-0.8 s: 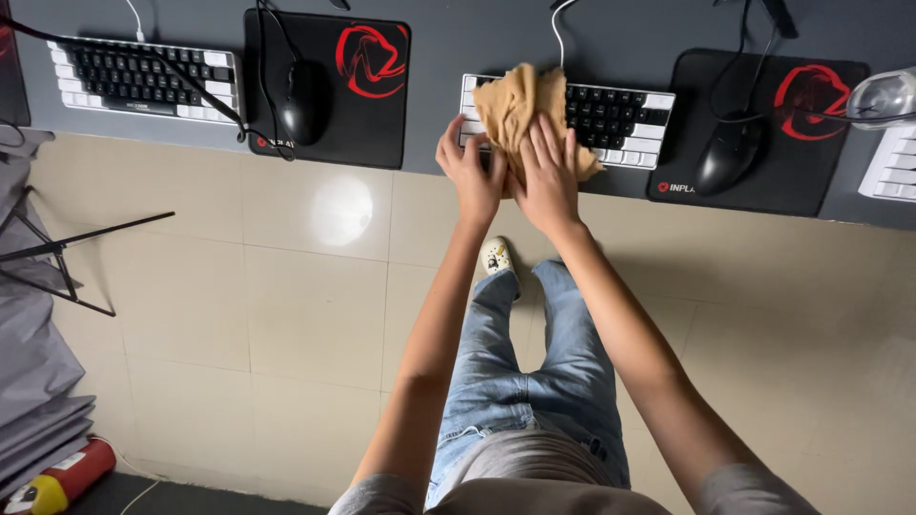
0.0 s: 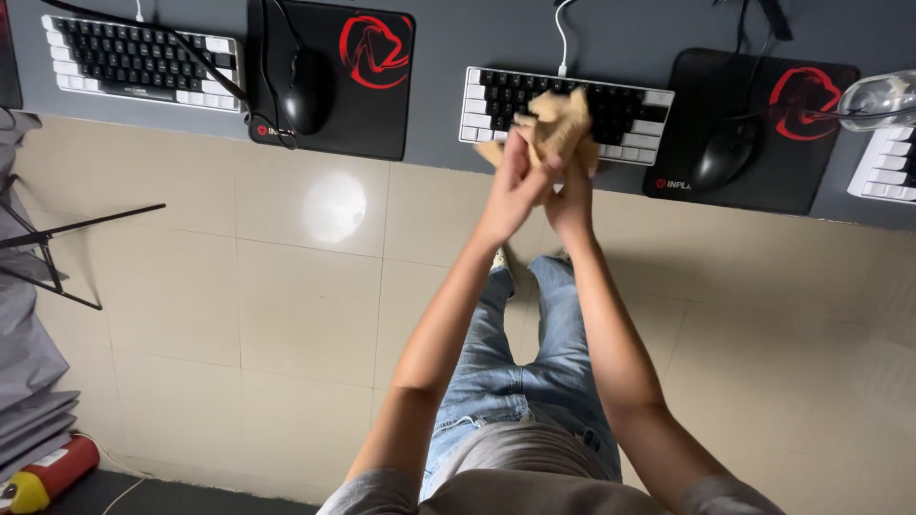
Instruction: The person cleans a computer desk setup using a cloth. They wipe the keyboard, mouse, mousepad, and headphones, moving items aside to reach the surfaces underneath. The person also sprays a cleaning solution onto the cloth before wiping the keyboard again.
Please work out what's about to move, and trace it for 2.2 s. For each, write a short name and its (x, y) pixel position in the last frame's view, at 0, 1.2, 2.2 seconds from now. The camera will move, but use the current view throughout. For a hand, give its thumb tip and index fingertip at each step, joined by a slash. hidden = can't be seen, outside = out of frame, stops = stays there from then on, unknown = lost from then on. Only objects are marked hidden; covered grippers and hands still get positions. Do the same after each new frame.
tan cleaning cloth: (552, 132) (560, 105) (546, 109)
left hand: (542, 160)/(540, 129) (459, 104)/(456, 89) (440, 118)/(447, 99)
right hand: (547, 177)/(559, 139) (491, 142)/(480, 101) (470, 101)/(454, 57)

